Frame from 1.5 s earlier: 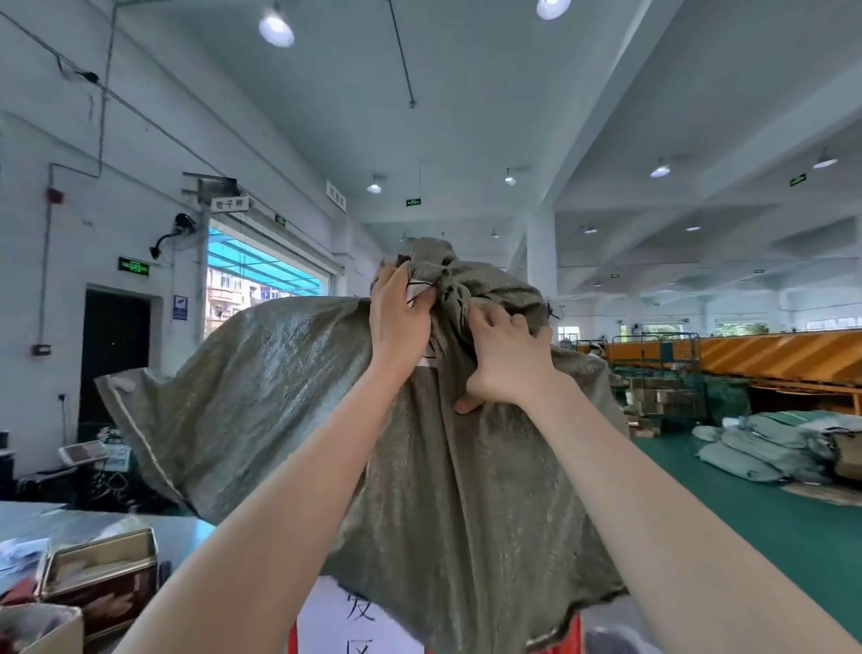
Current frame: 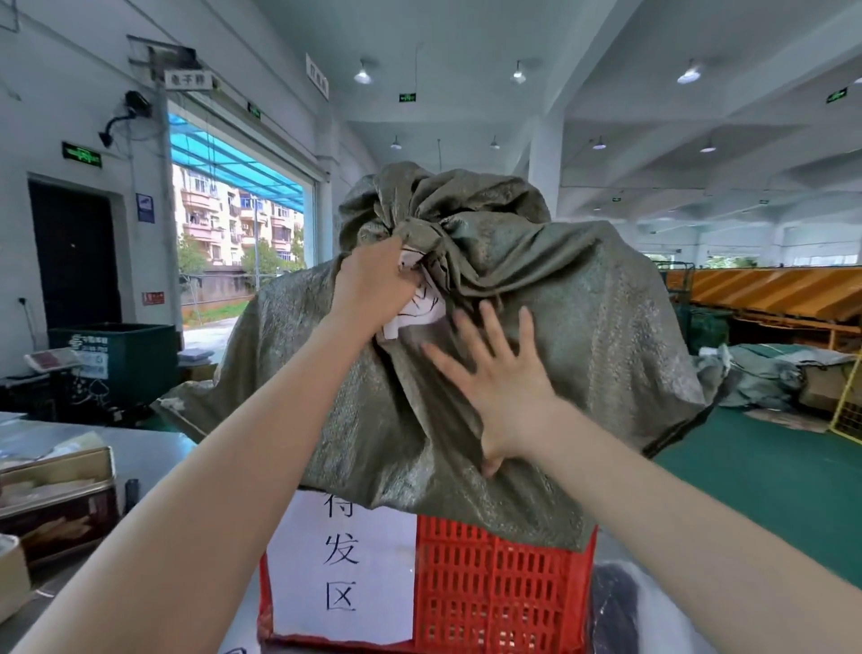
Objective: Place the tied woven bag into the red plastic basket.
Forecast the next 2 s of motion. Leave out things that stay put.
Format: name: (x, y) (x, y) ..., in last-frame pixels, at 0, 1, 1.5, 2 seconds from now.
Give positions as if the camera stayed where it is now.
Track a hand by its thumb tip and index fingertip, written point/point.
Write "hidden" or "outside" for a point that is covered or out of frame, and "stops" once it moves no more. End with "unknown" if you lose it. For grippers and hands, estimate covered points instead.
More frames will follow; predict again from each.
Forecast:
tied gray-green woven bag: (451, 357) (437, 322) (427, 384) (421, 413)
left hand: (414, 270)/(407, 252) (479, 246)/(477, 235) (423, 336)/(421, 324) (428, 411)/(423, 403)
right hand: (475, 452)/(426, 325) (516, 378)/(484, 311) (480, 423)/(440, 373) (453, 431)/(452, 411)

